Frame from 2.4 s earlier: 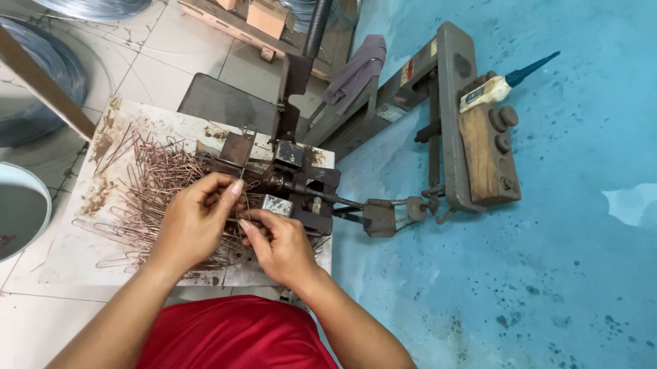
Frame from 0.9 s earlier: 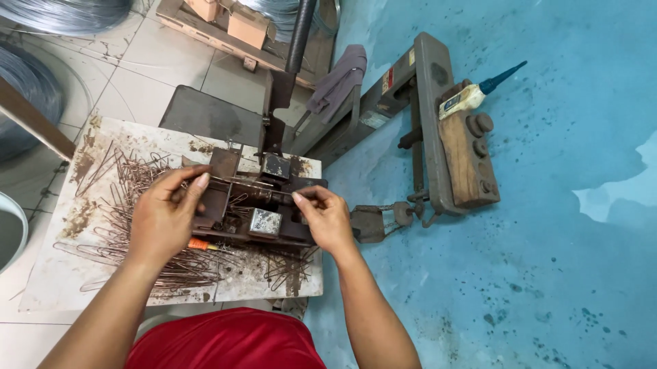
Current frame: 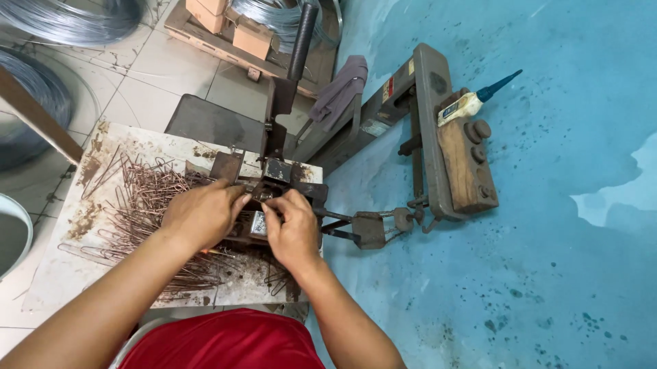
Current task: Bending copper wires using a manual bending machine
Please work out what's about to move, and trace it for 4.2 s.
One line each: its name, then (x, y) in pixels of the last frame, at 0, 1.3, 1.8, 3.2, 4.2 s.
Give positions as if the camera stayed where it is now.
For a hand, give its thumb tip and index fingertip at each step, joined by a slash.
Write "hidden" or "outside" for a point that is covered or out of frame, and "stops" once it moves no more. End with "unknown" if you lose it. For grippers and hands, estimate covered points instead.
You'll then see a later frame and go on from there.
black clamp lever of the bending machine: (299, 58) (299, 58) (299, 58) (299, 58) (285, 218)
metal crank handle of the bending machine: (335, 224) (341, 185) (336, 218) (334, 223) (326, 227)
left hand: (248, 197)/(243, 193) (229, 210)/(253, 179) (231, 212)/(252, 176) (227, 202)/(247, 160) (331, 211)/(303, 217)
right hand: (267, 208)/(267, 206) (331, 216)/(342, 179) (320, 238)/(315, 234) (307, 254)/(321, 227) (318, 262)/(316, 238)

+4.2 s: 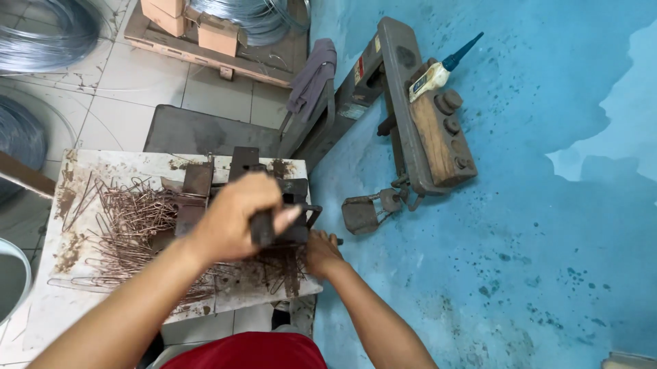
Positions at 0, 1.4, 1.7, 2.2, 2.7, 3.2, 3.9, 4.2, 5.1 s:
black clamp lever of the bending machine: (263, 223) (260, 258) (259, 258) (259, 256) (258, 257) (256, 255) (256, 251) (263, 229) (252, 63)
metal crank handle of the bending machine: (312, 222) (314, 174) (300, 227) (304, 200) (314, 177) (291, 243) (308, 219) (312, 259) (330, 248)
left hand: (297, 215)/(272, 224) (276, 281)/(265, 286) (276, 282)/(266, 285) (273, 282)/(264, 283) (274, 283)/(265, 285) (277, 283)/(265, 283) (275, 278)/(265, 279) (291, 234)/(281, 242) (234, 138)/(230, 110)
right hand: (311, 258)/(306, 234) (338, 151)/(341, 136) (313, 270)/(314, 266) (315, 191)/(314, 195) (351, 161)/(352, 146) (326, 291)/(334, 283) (305, 246)/(304, 241) (307, 269)/(325, 302) (313, 261)/(321, 259)

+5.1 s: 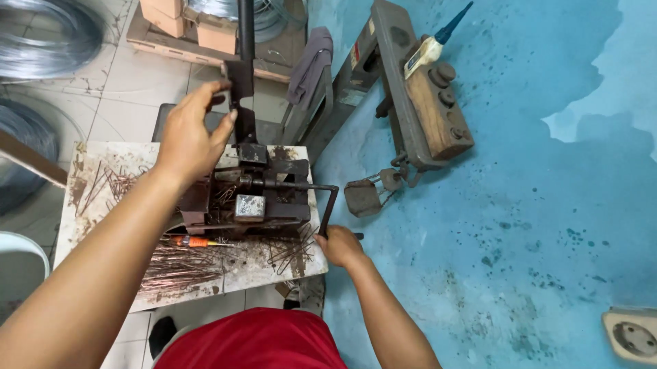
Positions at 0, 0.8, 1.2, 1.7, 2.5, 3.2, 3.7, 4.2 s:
metal crank handle of the bending machine: (328, 212) (317, 187) (317, 187) (317, 187) (317, 187) (317, 187) (317, 187) (324, 188)
copper wire piece: hidden hidden hidden (247, 221) (227, 172) (238, 179) (229, 182) (225, 181)
left hand: (233, 114)/(228, 86) (169, 280)/(166, 262) (171, 278)/(168, 262) (254, 237)/(255, 233) (194, 175)/(188, 186) (225, 199)/(219, 181) (212, 193)/(220, 181) (206, 189)/(218, 176)
right hand: (316, 239)/(325, 238) (193, 250)/(184, 245) (197, 257)/(199, 252) (256, 216)/(253, 211) (276, 180)/(276, 179) (256, 183)/(257, 182) (220, 229)/(224, 222) (318, 199)/(318, 193)

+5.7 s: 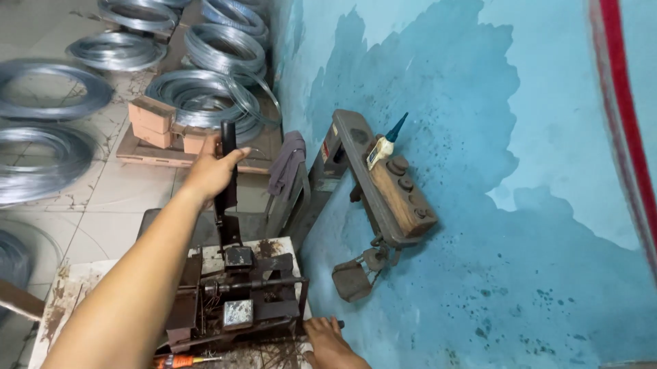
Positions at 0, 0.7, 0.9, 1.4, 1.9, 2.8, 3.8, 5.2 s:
black clamp lever of the bending machine: (229, 164) (238, 335) (240, 338) (241, 339) (239, 342) (242, 341) (245, 335) (225, 167)
metal crank handle of the bending machine: (303, 304) (293, 250) (298, 282) (294, 248) (286, 301) (290, 254) (296, 290) (316, 321)
left hand: (247, 149)/(227, 136) (268, 350)/(261, 353) (268, 349)/(258, 358) (269, 355)/(260, 363) (264, 357)/outside (267, 360)/(259, 366) (265, 354)/(258, 358) (216, 291)/(214, 280)
right hand: (306, 351)/(299, 327) (301, 227)/(303, 215) (300, 298)/(299, 295) (319, 228)/(320, 213) (343, 352)/(349, 343) (304, 234)/(303, 227) (302, 322)/(298, 317) (312, 346)/(325, 356)

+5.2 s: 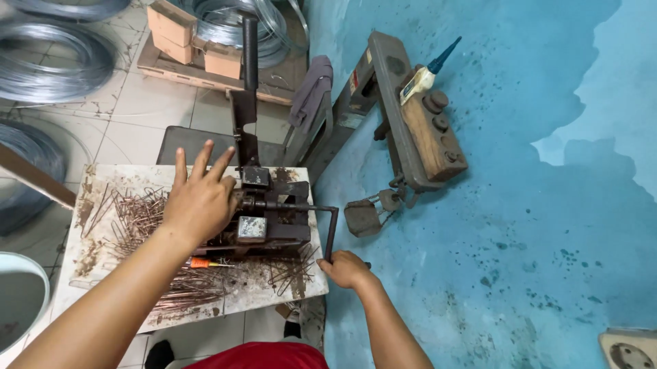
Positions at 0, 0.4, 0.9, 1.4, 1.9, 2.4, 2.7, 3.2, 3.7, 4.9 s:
metal crank handle of the bending machine: (331, 236) (308, 217) (308, 217) (308, 217) (308, 217) (308, 217) (308, 217) (308, 217) (308, 217) (313, 197)
copper wire piece: hidden hidden hidden hidden (245, 248) (241, 234) (243, 218) (231, 199) (235, 201) hidden
left hand: (233, 198)/(232, 188) (207, 205)/(216, 195) (137, 276)/(144, 264) (128, 281)/(136, 272) (244, 257)/(246, 256) (220, 225)/(219, 216) (215, 212)/(216, 207) (216, 220)/(214, 197) (226, 211)/(223, 200) (213, 224)/(224, 185)
right hand: (319, 264)/(330, 275) (303, 269)/(313, 261) (183, 271)/(172, 257) (183, 265)/(182, 267) (253, 245)/(252, 233) (268, 247)/(267, 238) (275, 221)/(274, 220) (256, 198)/(255, 198) (249, 204)/(250, 202) (314, 217)/(311, 188)

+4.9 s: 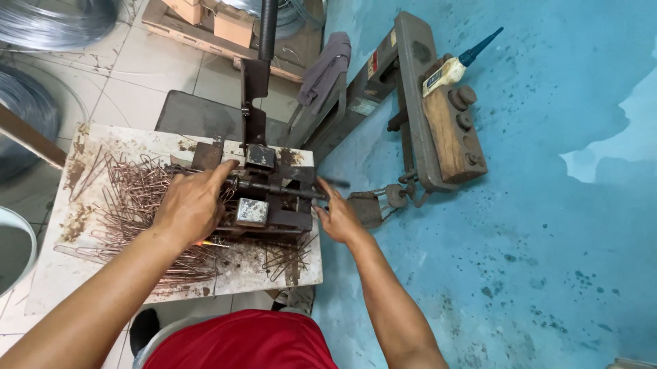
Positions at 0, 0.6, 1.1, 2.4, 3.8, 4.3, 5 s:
black clamp lever of the bending machine: (266, 39) (266, 39) (270, 41) (262, 240) (262, 237) (260, 241) (276, 117)
metal crank handle of the bending machine: (322, 190) (323, 206) (327, 229) (339, 163) (322, 167) (335, 207) (341, 234)
left hand: (213, 207)/(228, 167) (234, 188)/(233, 149) (298, 28)/outside (283, 265)/(270, 267) (283, 260)/(272, 261) (281, 264)/(270, 265) (316, 108)/(283, 106)
right hand: (318, 209)/(319, 178) (305, 242)/(316, 211) (309, 268)/(312, 241) (365, 149)/(366, 134) (329, 154)/(328, 146) (358, 246)/(356, 235) (320, 260)/(340, 274)

